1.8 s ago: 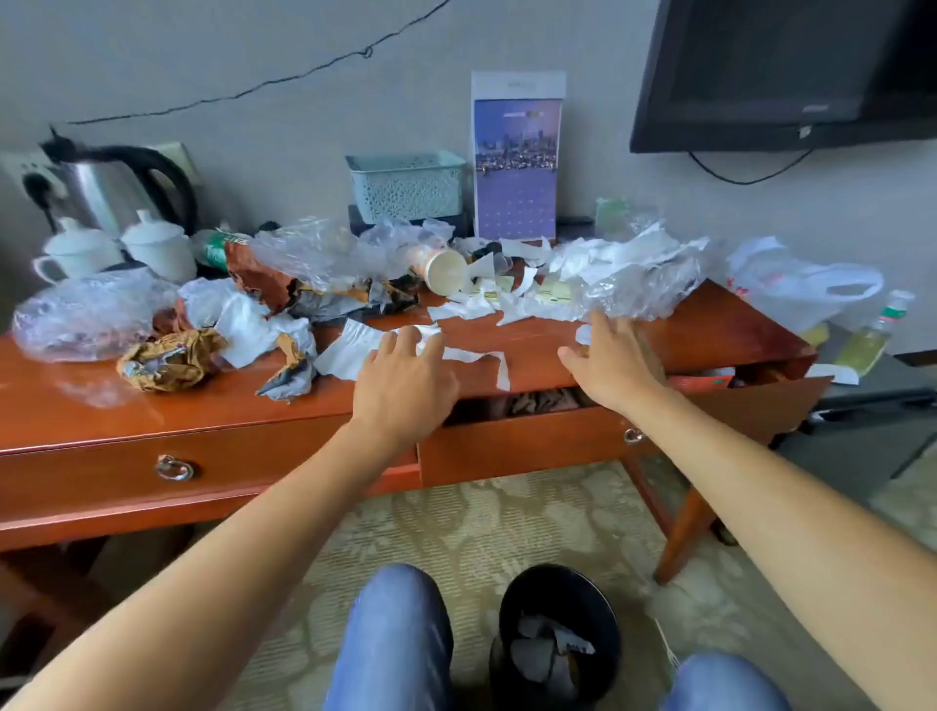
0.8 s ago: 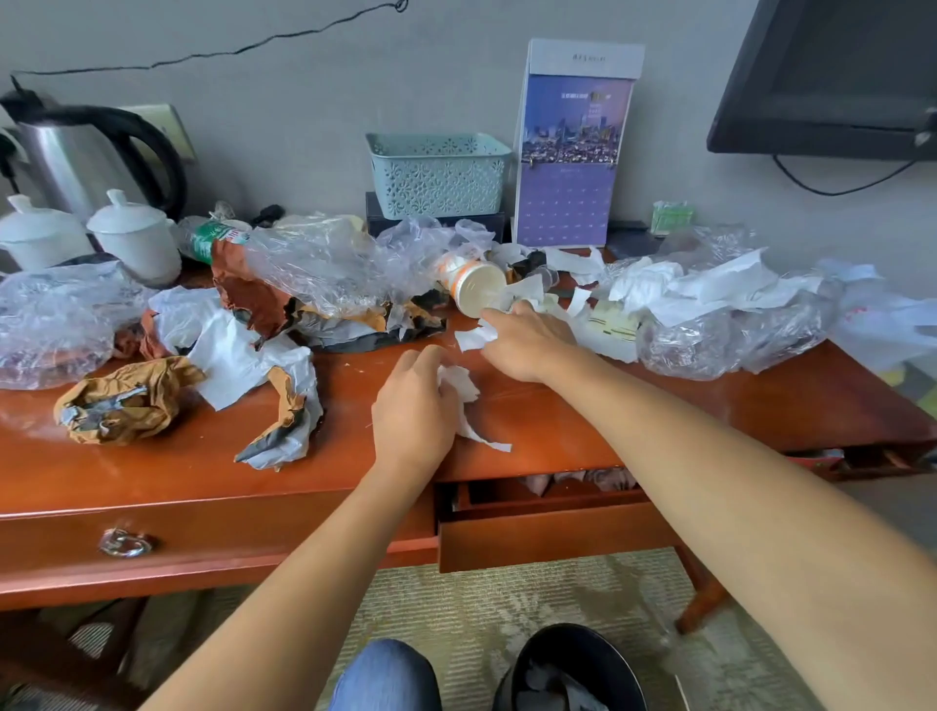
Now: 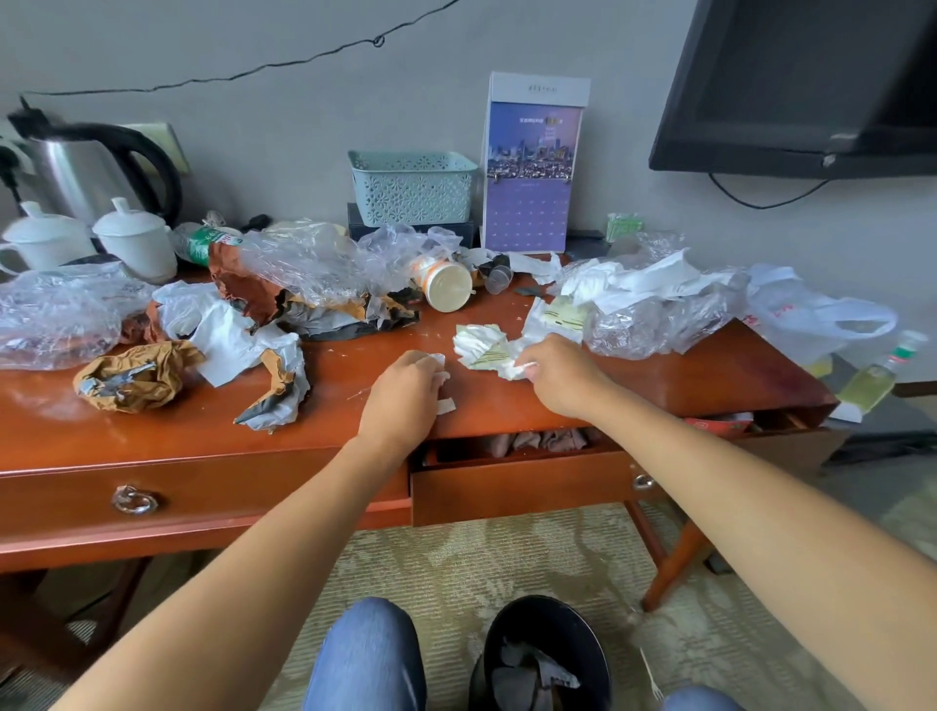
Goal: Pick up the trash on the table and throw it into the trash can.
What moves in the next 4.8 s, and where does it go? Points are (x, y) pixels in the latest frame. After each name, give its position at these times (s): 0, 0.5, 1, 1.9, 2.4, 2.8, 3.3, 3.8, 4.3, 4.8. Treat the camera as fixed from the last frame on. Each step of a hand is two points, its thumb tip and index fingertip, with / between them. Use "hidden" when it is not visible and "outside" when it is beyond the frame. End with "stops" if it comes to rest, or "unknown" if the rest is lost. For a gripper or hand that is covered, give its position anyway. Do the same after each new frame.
torn white paper strip: (438, 378) (459, 352) (583, 486) (542, 665) hidden hidden hidden hidden hidden hidden
bunch of white paper scraps: (498, 352) (546, 285) (667, 469) (550, 634) hidden hidden hidden hidden hidden hidden
crumpled white and green wrapper: (477, 346) (494, 357) (494, 357) (494, 357) (494, 357) (494, 357) (494, 357) (509, 331) (507, 319) (498, 353)
flat green and white packet: (556, 318) (556, 318) (556, 318) (556, 318) (556, 318) (556, 318) (556, 318) (556, 318) (550, 300) (521, 326)
left hand: (434, 376)/(434, 378) (457, 357)/(465, 337) (586, 493)/(589, 457) (535, 678)/(546, 632) (551, 646)/(565, 613) (545, 541)/(561, 491) (512, 431)/(494, 379) (516, 416)/(492, 363) (514, 413)/(479, 372) (513, 407)/(470, 397)
right hand: (537, 365)/(526, 366) (576, 277)/(580, 272) (686, 452)/(689, 442) (564, 652)/(561, 656) (565, 651)/(559, 625) (571, 537)/(567, 492) (531, 391)/(516, 351) (532, 341)/(526, 334) (522, 331)/(528, 319) (530, 345)/(509, 335)

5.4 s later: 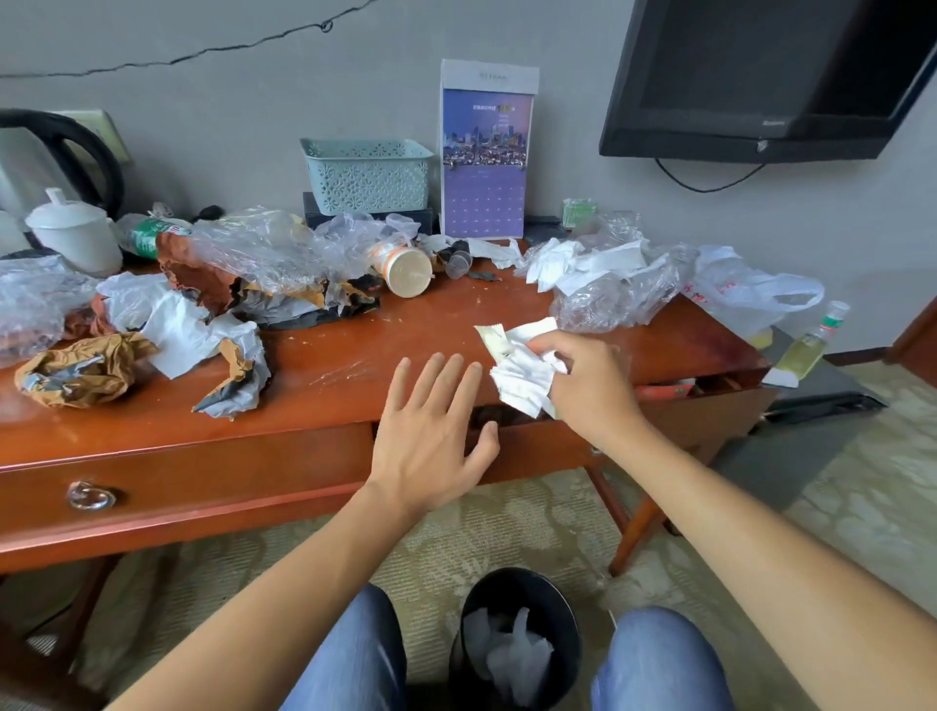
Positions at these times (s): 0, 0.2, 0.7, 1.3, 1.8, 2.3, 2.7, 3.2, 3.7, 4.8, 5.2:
crumpled white and green wrapper: (520, 381) (561, 478) (546, 594) hidden hidden hidden hidden hidden hidden hidden hidden
flat green and white packet: (515, 342) (544, 430) (545, 575) hidden hidden hidden hidden hidden hidden hidden hidden
clear plastic bag with torn paper: (263, 259) (263, 259) (263, 259) (263, 259) (263, 259) (249, 258) (309, 185) (511, 232) (554, 466) (519, 615) (508, 623)
orange and black torn paper: (195, 273) (195, 273) (195, 273) (195, 273) (195, 273) (195, 273) (259, 232) (361, 351) stops
left hand: (488, 419)/(469, 369) (537, 502)/(524, 449) (523, 610)/(524, 553) (489, 538)/(492, 507) (427, 387)/(404, 364) (425, 392)/(394, 395) (421, 388)/(391, 401) (417, 395)/(402, 418) (528, 472)/(479, 371) (500, 607)/(506, 567) (489, 528)/(495, 497)
right hand: (541, 367)/(522, 351) (564, 460)/(559, 450) (546, 596)/(555, 604) (526, 509)/(511, 507) (410, 342)/(385, 322) (310, 298)/(299, 271) (364, 216)/(369, 213) (546, 284)/(554, 288) (583, 512)/(588, 508) (519, 633)/(534, 604) (530, 524)/(527, 479)

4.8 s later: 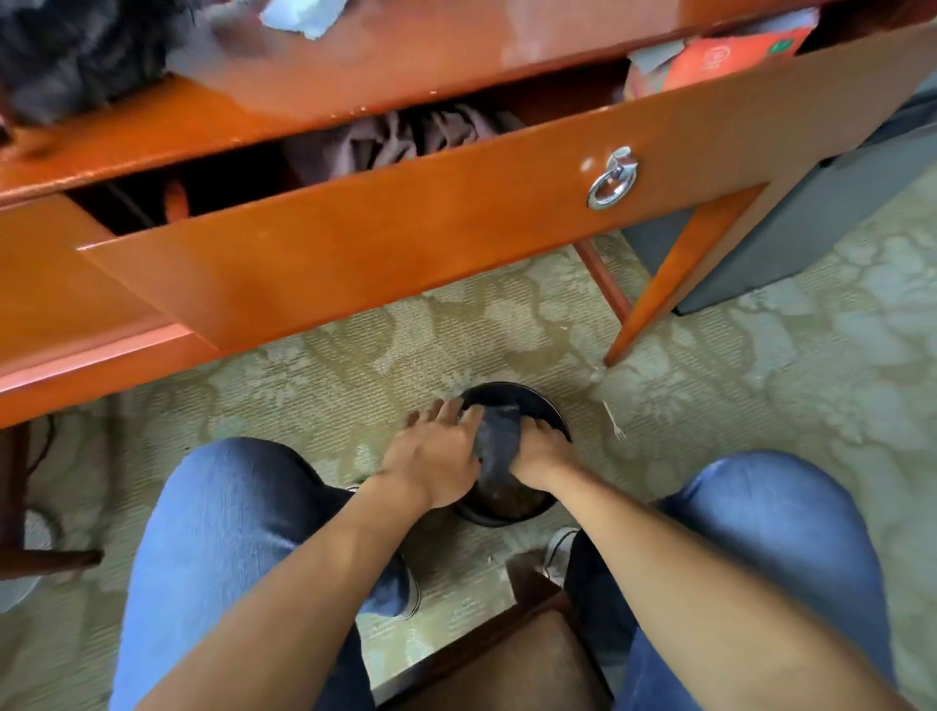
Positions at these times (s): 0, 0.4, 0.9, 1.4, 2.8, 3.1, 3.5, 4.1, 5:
clear plastic bag with torn paper: (499, 444) (452, 533) (452, 533) (452, 533) hidden hidden hidden hidden hidden
orange and black torn paper: (80, 59) (80, 59) outside (189, 69) (509, 448) (508, 468) stops
small white paper scrap: (303, 13) (303, 13) outside (353, 56) (538, 491) (538, 491) hidden hidden hidden
left hand: (473, 446)/(477, 397) (408, 383)/(415, 326) (189, 82)/outside (215, 124)/(191, 91) (500, 457)/(497, 408) (500, 411)/(493, 348) (186, 127)/(146, 87) (245, 137)/(180, 116) (239, 136)/(189, 125)
right hand: (503, 456)/(519, 422) (493, 355)/(482, 284) outside (354, 21)/(360, 40) (539, 438)/(537, 415) (544, 411)/(546, 356) (348, 210)/(246, 64) outside outside

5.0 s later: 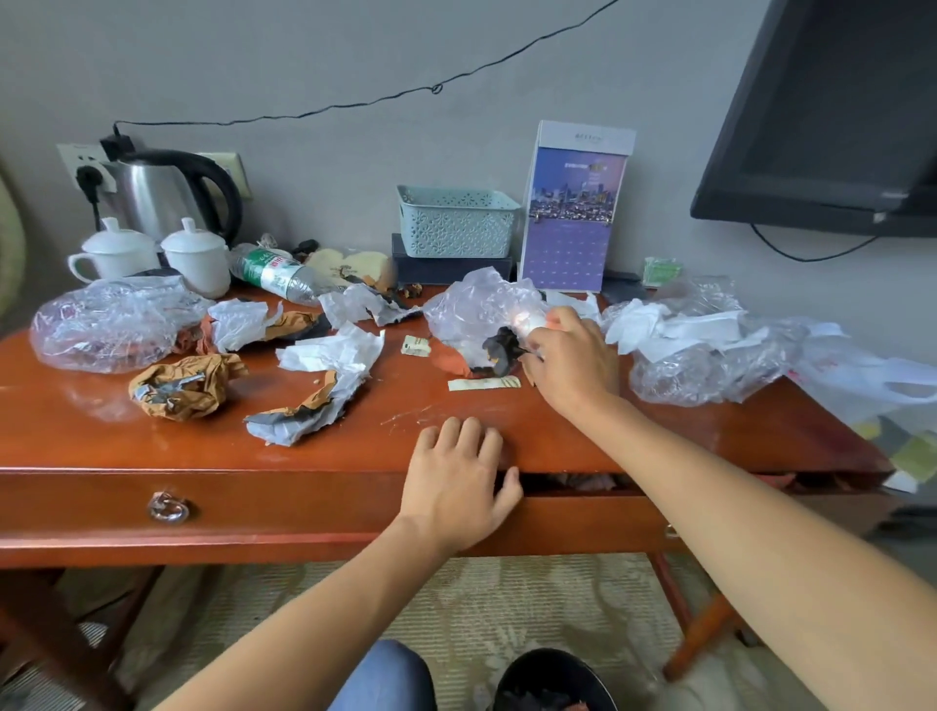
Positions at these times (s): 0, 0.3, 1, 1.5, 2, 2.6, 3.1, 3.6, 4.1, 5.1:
paper cup with thin plastic bag: (498, 320) (561, 327) (611, 331) (624, 356) (688, 566) (595, 689) (562, 676) outside stops
white and orange paper scraps: (457, 362) (457, 362) (503, 322) (519, 428) outside outside outside hidden hidden hidden
clear plastic wrap with white tissues: (700, 349) (700, 349) (700, 349) (700, 349) (700, 349) (700, 349) (700, 349) (700, 349) (700, 349) (654, 355)
left hand: (509, 466)/(483, 451) (519, 409)/(500, 361) (491, 355)/(472, 350) (450, 429)/(458, 425) (526, 650)/(551, 638) outside/(529, 702) outside/(539, 710) (585, 650)/(574, 649) (654, 524)/(588, 431) (641, 490)/(589, 460)
right hand: (532, 352)/(533, 354) (604, 379)/(604, 379) (644, 382)/(648, 374) (657, 417)/(662, 405) (718, 654)/(720, 645) outside outside (593, 676)/(586, 678) (691, 463)/(691, 418) (711, 391)/(694, 361)

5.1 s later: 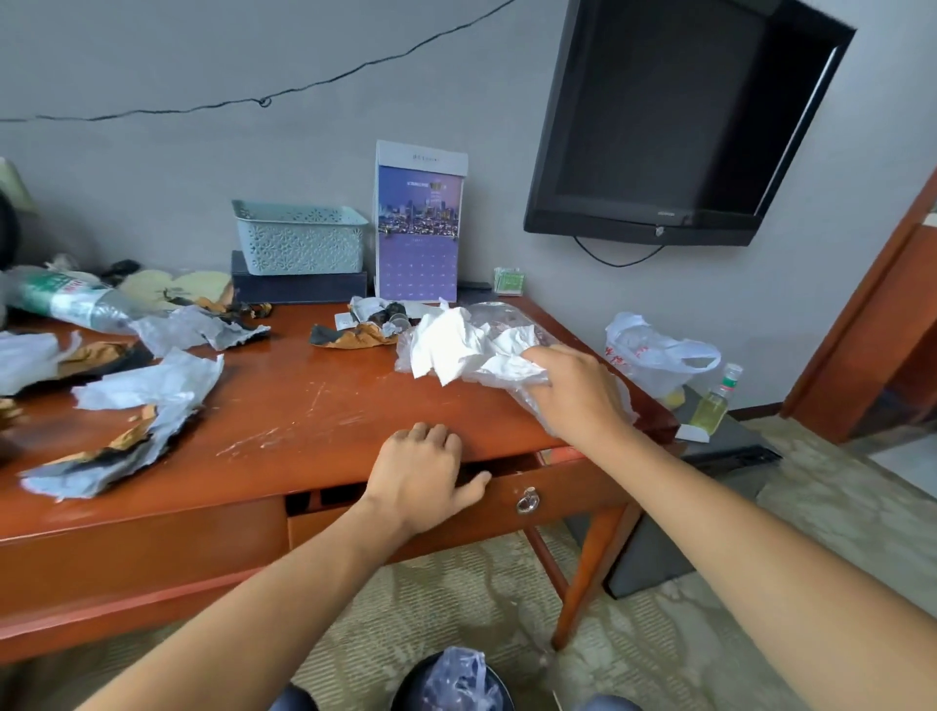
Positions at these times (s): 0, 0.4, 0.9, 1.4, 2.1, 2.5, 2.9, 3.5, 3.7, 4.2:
clear plastic wrap with white tissues: (490, 352) (460, 435) (478, 612) outside (461, 699) (452, 701) outside outside outside outside
left hand: (488, 474)/(445, 455) (439, 483)/(393, 384) (436, 669)/(434, 613) outside/(441, 665) outside outside outside/(466, 688) outside outside (458, 675)/(458, 617)
right hand: (535, 377)/(521, 353) (548, 481)/(505, 446) (496, 673)/(491, 631) outside/(487, 698) outside/(470, 710) outside outside outside outside outside/(477, 674)

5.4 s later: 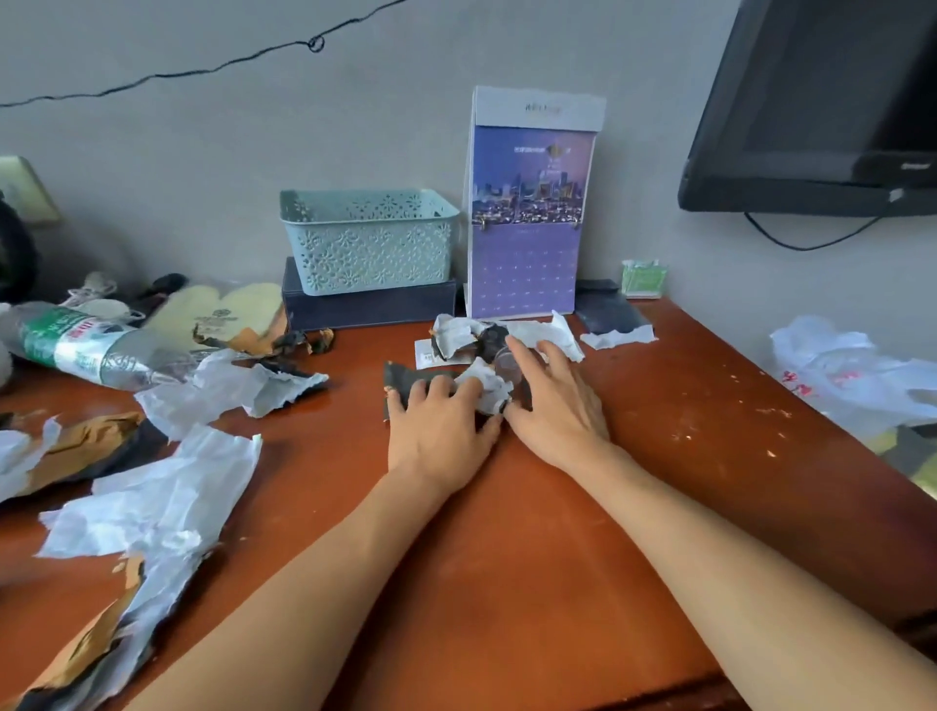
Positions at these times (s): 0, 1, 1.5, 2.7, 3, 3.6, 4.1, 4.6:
brown, black and white paper scrap: (454, 386) (475, 487) outside outside outside hidden hidden hidden
small clear plastic cup: (508, 367) (554, 458) outside hidden hidden hidden hidden hidden
left hand: (499, 414)/(476, 397) (450, 509)/(469, 475) outside outside outside (480, 441)/(468, 395) (475, 371)/(466, 337) (480, 366)/(449, 341)
right hand: (512, 403)/(511, 337) (554, 478)/(549, 472) outside outside outside (580, 469)/(576, 418) (496, 352)/(519, 311) (508, 360)/(534, 347)

